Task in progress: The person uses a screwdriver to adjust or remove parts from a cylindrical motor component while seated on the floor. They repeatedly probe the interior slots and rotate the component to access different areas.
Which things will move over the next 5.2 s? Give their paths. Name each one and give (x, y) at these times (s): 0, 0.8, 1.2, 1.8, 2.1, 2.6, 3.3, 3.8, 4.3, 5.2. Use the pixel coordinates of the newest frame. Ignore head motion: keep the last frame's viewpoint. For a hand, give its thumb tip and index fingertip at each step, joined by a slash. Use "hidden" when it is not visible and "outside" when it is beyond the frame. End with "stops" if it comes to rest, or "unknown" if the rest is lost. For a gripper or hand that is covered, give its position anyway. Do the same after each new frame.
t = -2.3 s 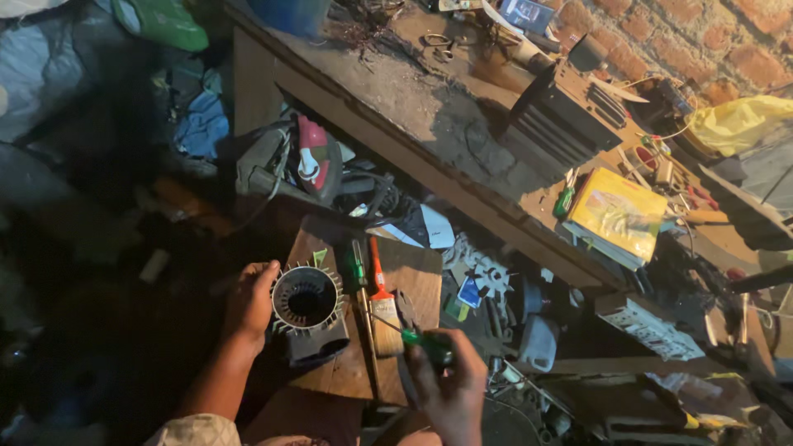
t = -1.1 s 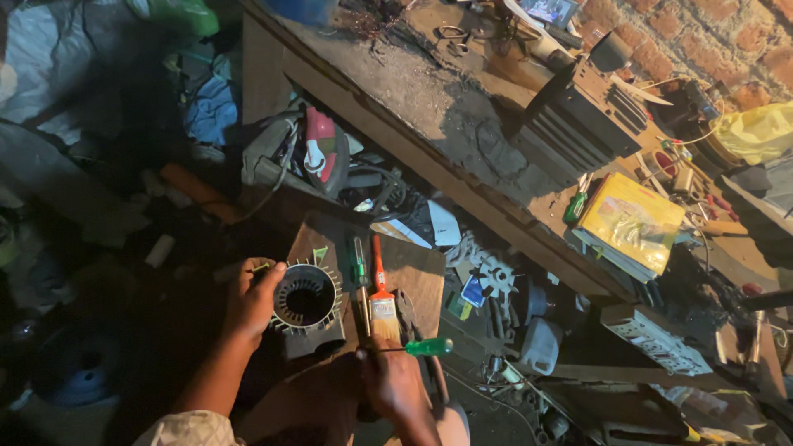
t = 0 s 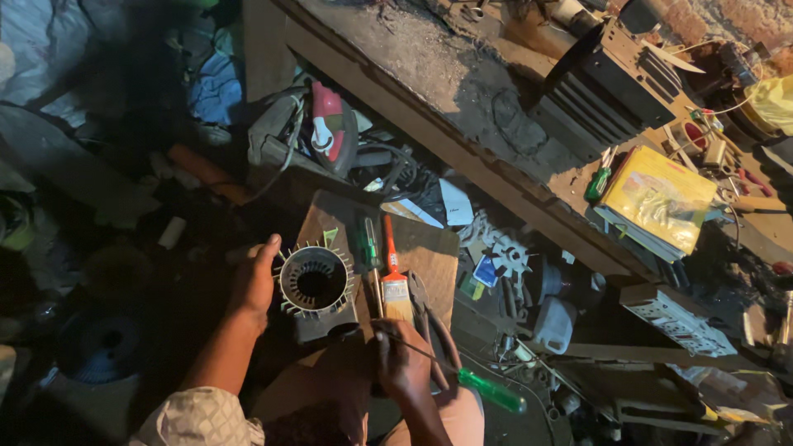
long screwdriver with green handle: (456, 373) (430, 411) (440, 414) (431, 423) (425, 422) (421, 428) (417, 426) (416, 418) (415, 411) (426, 435)
left hand: (277, 225)/(290, 230) (275, 248)/(261, 229) (288, 257)/(273, 245) (298, 275)/(282, 251) (290, 270)/(276, 251) (276, 259)/(265, 249) (274, 255)/(264, 248) (274, 249)/(264, 249) (280, 253)/(269, 252) (286, 256)/(272, 251)
right hand: (381, 331)/(378, 322) (383, 335)/(381, 321) (380, 338)/(382, 328) (376, 336)/(381, 325) (375, 338)/(378, 326) (376, 341)/(378, 324) (372, 337)/(373, 323) (375, 342)/(374, 322) (373, 339)/(376, 323) (363, 355)/(364, 344)

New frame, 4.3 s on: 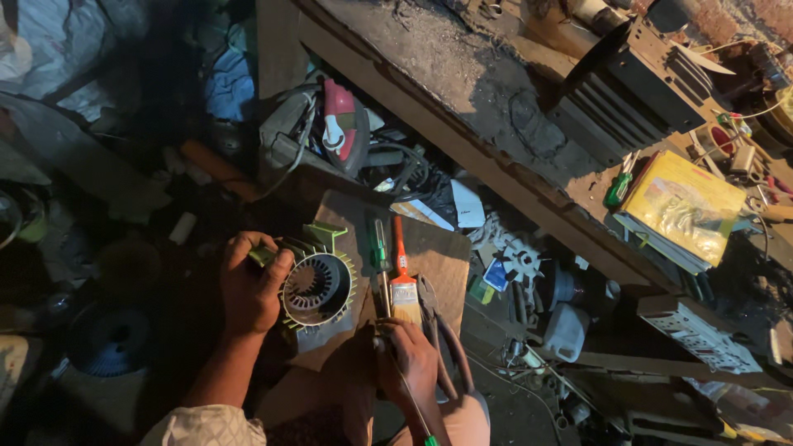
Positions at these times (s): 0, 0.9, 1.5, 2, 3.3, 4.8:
long screwdriver with green handle: (421, 419) outside (395, 428) (399, 422) (413, 422) (414, 413)
left hand: (288, 253)/(276, 252) (294, 257)/(279, 252) (295, 264)/(278, 256) (296, 267)/(279, 257) (306, 277)/(284, 258) (308, 276)/(287, 258)
right hand: (380, 343)/(383, 327) (369, 360)/(370, 350) (313, 330)/(314, 320) (307, 332)/(307, 324) (314, 332)/(315, 328) (320, 333)/(317, 329)

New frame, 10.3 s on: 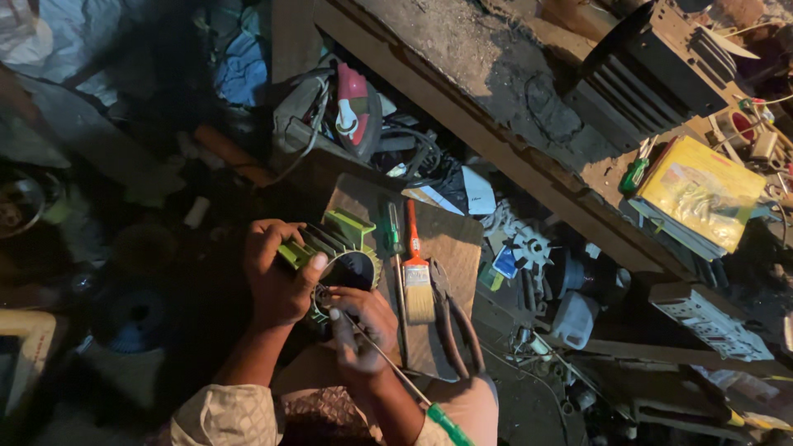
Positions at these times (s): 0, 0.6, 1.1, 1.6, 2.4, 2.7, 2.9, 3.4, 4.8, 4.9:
long screwdriver with green handle: (421, 398) (420, 400) (425, 395) (428, 400) (421, 397) (428, 390) (425, 397) (421, 388) (430, 389) (436, 389)

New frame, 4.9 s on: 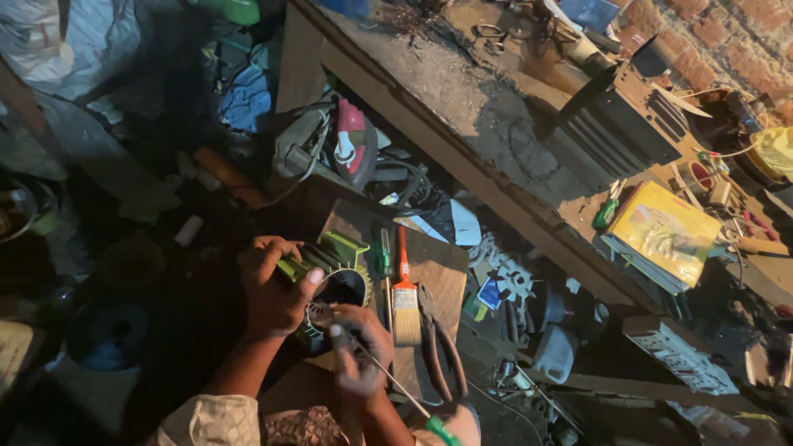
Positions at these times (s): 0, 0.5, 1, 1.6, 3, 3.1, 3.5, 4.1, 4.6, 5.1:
green finned cylindrical motor housing: (328, 275) (329, 276) (330, 276) (330, 276) (332, 289) (330, 285) (336, 289) stops
long screwdriver with green handle: (420, 409) (415, 411) (413, 409) (401, 422) (338, 393) (335, 395) (337, 409) (337, 404) (336, 406) (503, 393)
left hand: (321, 272)/(299, 261) (320, 271)/(302, 260) (320, 272)/(299, 262) (318, 273)/(298, 258) (328, 296)/(314, 253) (327, 293)/(314, 245) (295, 299)/(311, 230) (304, 261)/(324, 257) (309, 264)/(328, 263) (310, 262)/(319, 259)
right hand: (340, 327)/(337, 318) (325, 333)/(322, 324) (331, 326)/(327, 319) (321, 334)/(317, 322) (341, 285)/(346, 264) (339, 285)/(346, 264) (351, 301)/(357, 281) (346, 313)/(357, 290) (345, 312)/(357, 289) (462, 291)/(430, 291)

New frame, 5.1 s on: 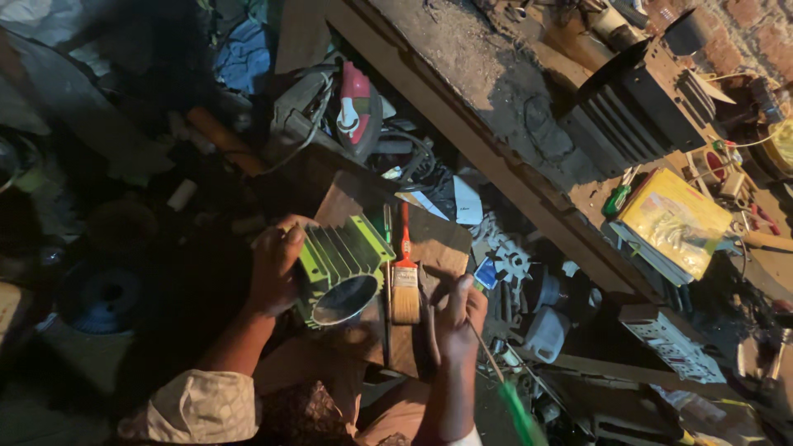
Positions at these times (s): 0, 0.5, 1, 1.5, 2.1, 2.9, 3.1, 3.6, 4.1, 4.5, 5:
green finned cylindrical motor housing: (341, 268) (335, 262) (337, 266) (337, 265) (334, 264) (323, 254) (329, 254) (321, 263) (316, 268) (329, 272) (328, 278)
long screwdriver with green handle: (499, 375) (502, 348) (491, 318) (487, 343) (460, 351) (454, 345) stops
left hand: (309, 236)/(319, 233) (287, 219)/(312, 225) (297, 224)/(315, 219) (297, 222)/(311, 214) (317, 242)/(308, 216) (273, 196)/(279, 200) (284, 201)/(289, 234) (296, 216)/(277, 230) (302, 237)/(288, 223) (318, 263)/(298, 234) (306, 222)/(288, 228)
right hand: (464, 273)/(430, 270) (443, 298)/(429, 317) (468, 305)/(462, 298) (534, 355)/(489, 321) (513, 364)/(444, 347) (501, 358)/(438, 340) (503, 360)/(439, 342) (503, 358)/(439, 339) (506, 355)/(440, 337) stops

